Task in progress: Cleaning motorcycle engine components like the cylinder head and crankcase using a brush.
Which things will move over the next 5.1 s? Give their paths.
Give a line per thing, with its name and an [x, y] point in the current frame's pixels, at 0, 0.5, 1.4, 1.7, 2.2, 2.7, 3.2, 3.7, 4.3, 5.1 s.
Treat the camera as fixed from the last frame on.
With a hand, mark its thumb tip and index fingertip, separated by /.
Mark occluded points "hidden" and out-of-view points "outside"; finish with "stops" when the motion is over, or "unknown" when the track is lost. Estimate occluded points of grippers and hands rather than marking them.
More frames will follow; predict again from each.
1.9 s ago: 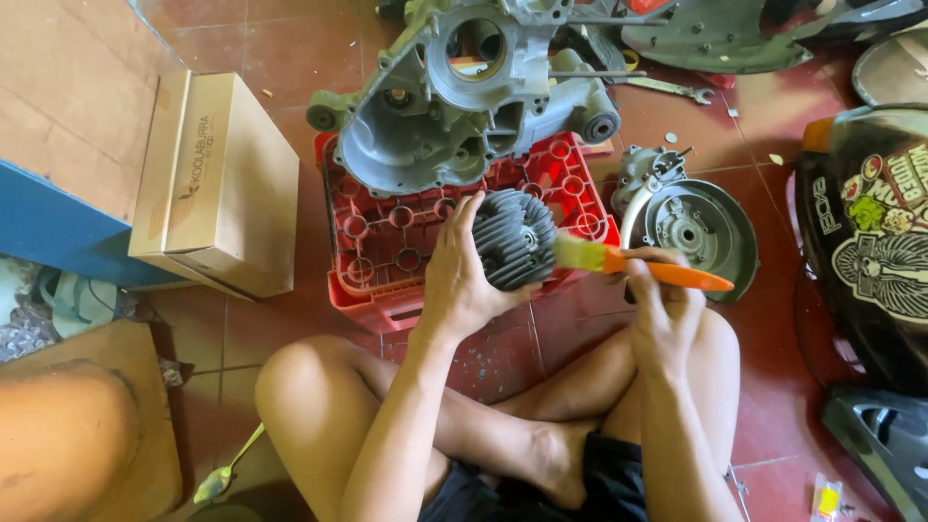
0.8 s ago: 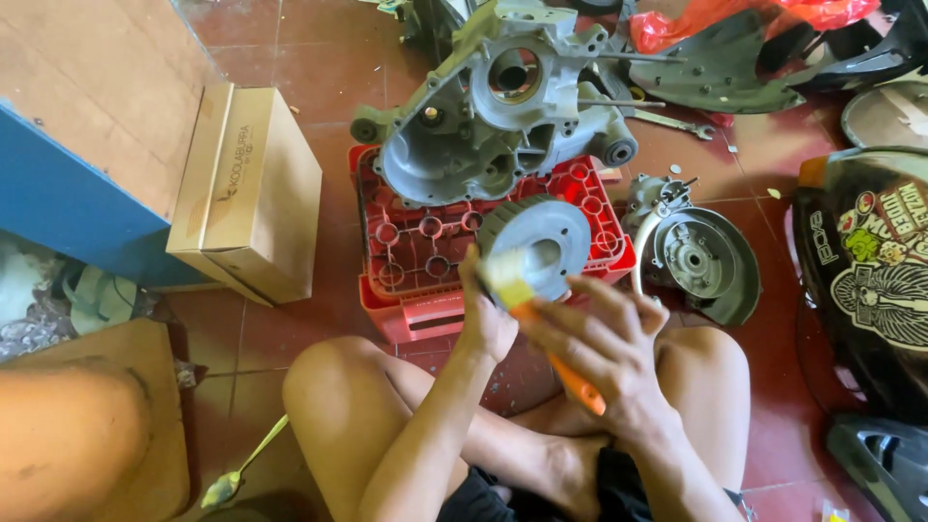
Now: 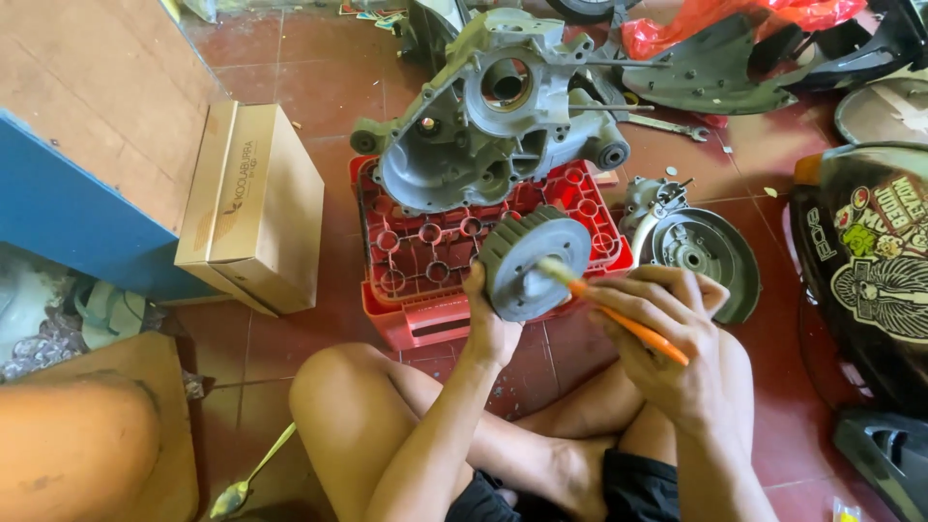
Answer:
finned round cylinder head: [535, 264] [544, 263] outside outside outside outside outside stops
orange-handled paintbrush: [609, 309] [636, 293] [251, 512] outside outside outside outside [389, 249] [521, 187] [524, 72]
large grey crankcase half with long studs: [487, 122] [487, 122] [487, 122] [487, 122] [487, 122] [487, 122] [487, 122] [487, 122] [275, 180] [394, 125]
left hand: [463, 251]/[513, 238] [468, 245]/[529, 241] outside outside outside outside outside [341, 356]/[319, 330] [234, 222]/[165, 197] [294, 149]/[278, 122]
right hand: [599, 314]/[583, 298] [617, 298]/[615, 285] outside/[208, 510] outside outside outside outside [369, 270]/[372, 260] [500, 204]/[503, 204] [490, 77]/[504, 100]

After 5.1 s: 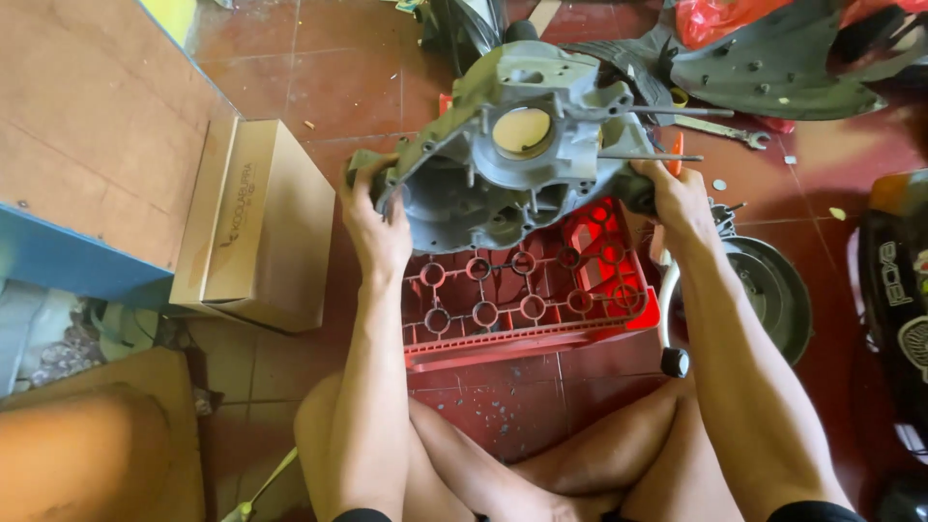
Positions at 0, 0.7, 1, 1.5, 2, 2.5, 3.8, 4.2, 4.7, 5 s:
orange-handled paintbrush: [676, 162] [764, 211] [767, 221] [803, 320] [720, 242] [755, 247] [728, 228] [773, 256] [776, 254] [767, 270]
large grey crankcase half with long studs: [505, 160] [611, 165] [629, 169] [648, 152] [704, 165] [712, 166] [732, 157] stops
left hand: [401, 184]/[395, 157] [516, 163]/[520, 136] [538, 159]/[547, 128] [534, 173]/[536, 120] [647, 156]/[662, 109] [649, 151]/[665, 112] [652, 138]/[651, 103] [648, 137]/[658, 101] stops
right hand: [634, 155]/[638, 180] [732, 197]/[726, 221] [743, 208]/[732, 226] [790, 291]/[771, 304] [703, 239]/[724, 218] [738, 228]/[749, 223] [697, 220]/[707, 194] [744, 251]/[749, 236] [771, 261]/[756, 250] [760, 275]/[741, 266]

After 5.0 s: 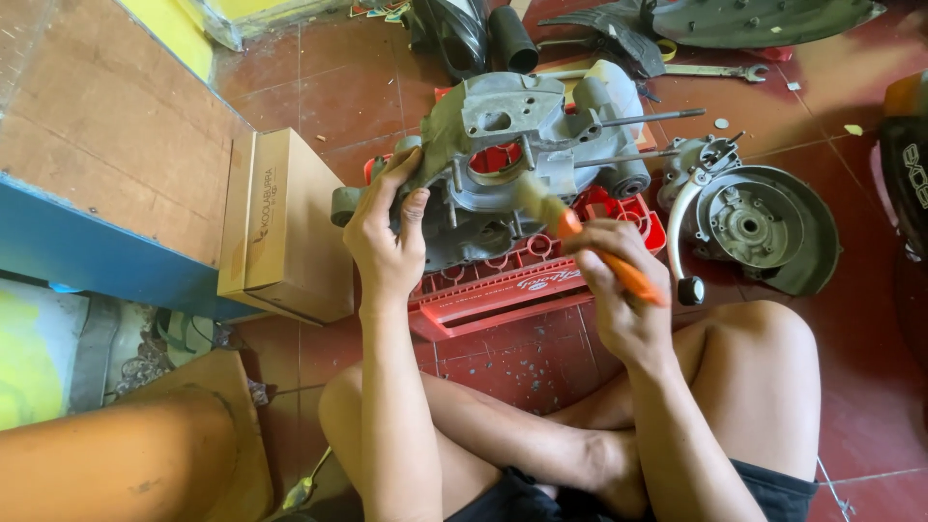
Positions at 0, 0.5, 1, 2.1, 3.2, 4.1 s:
orange-handled paintbrush: [586, 241] [549, 300] [553, 282] [535, 290] [539, 308] [593, 231]
right hand: [581, 248]/[565, 246] [539, 298]/[533, 298] [543, 290]/[534, 283] [536, 311]/[512, 298] [536, 318]/[531, 322] [572, 246]/[557, 236]

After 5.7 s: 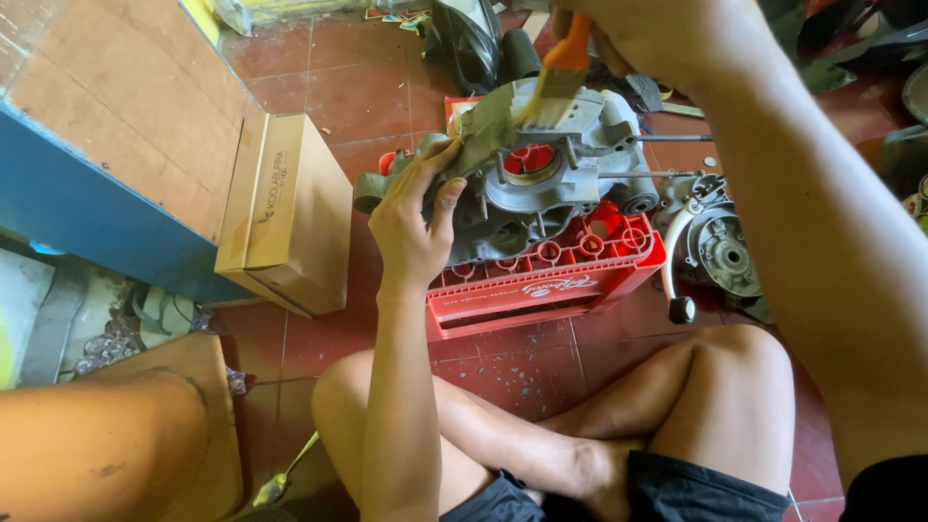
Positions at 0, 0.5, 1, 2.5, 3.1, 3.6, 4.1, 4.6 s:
orange-handled paintbrush: hidden [526, 64] [485, 81] [801, 133] [732, 231] [725, 239] [671, 235] [612, 234]
left hand: [466, 176]/[463, 145] [463, 176]/[457, 146] [465, 180]/[444, 159] [462, 177]/[442, 160] [463, 181]/[445, 165] stops

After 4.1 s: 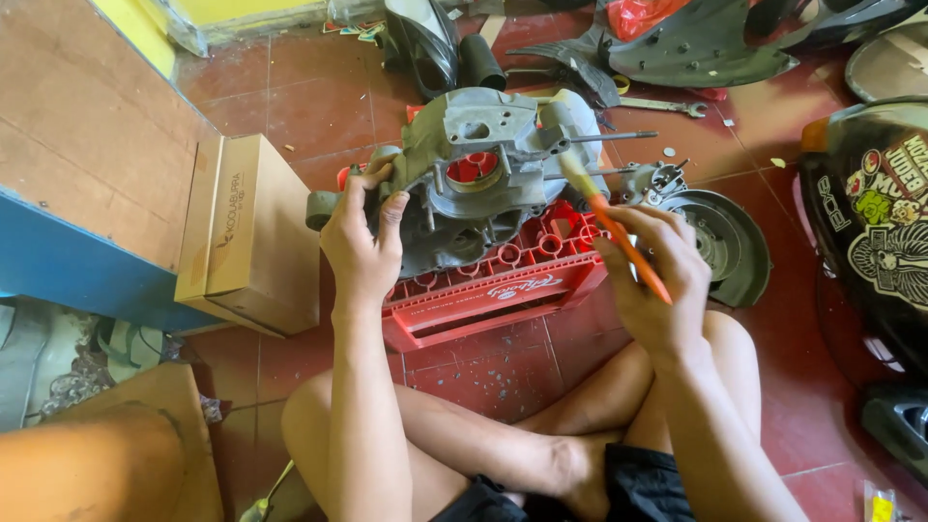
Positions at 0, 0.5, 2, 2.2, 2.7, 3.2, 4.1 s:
orange-handled paintbrush: [613, 228] [553, 232] [449, 275] [410, 265] [410, 275] [443, 266] [410, 244]
left hand: [406, 189]/[393, 175] [407, 188]/[392, 174] [385, 188]/[399, 168] [382, 188]/[396, 165] [389, 185]/[393, 162] [395, 183]/[396, 168] [333, 191]/[340, 188]
right hand: [598, 234]/[610, 215] [540, 233]/[537, 222] [447, 285]/[441, 268] [400, 268]/[395, 237] [410, 277]/[387, 262] [429, 268]/[411, 256] [393, 241]/[397, 226]

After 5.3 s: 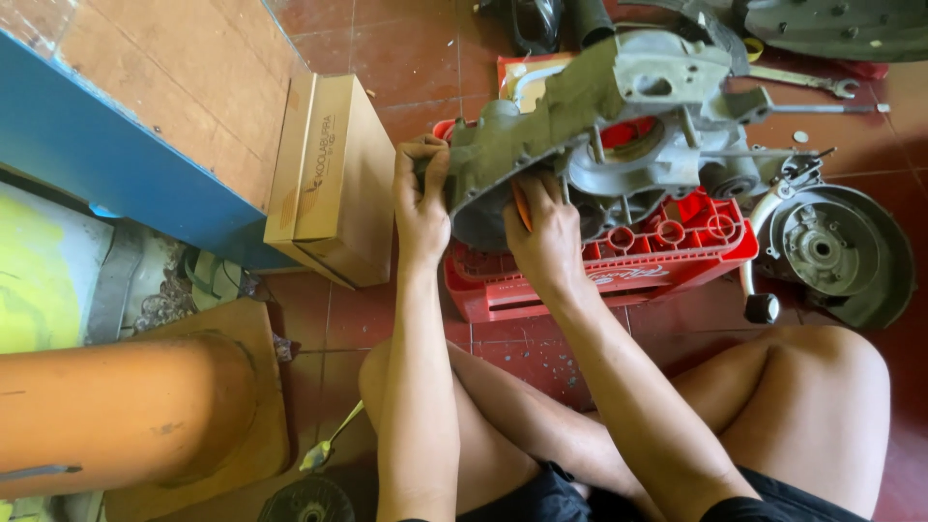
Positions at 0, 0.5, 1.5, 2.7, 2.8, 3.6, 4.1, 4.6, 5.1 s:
orange-handled paintbrush: [521, 206] [549, 228] [527, 251] [516, 246] [531, 235] [539, 242] [551, 257] [556, 259] [574, 262]
right hand: [513, 203]/[510, 183] [545, 244]/[527, 227] [537, 269]/[519, 253] [515, 253]/[501, 239] [522, 243]/[506, 227] [538, 258]/[528, 250] [542, 257]/[533, 246] [553, 268]/[540, 262] [565, 284]/[559, 277]

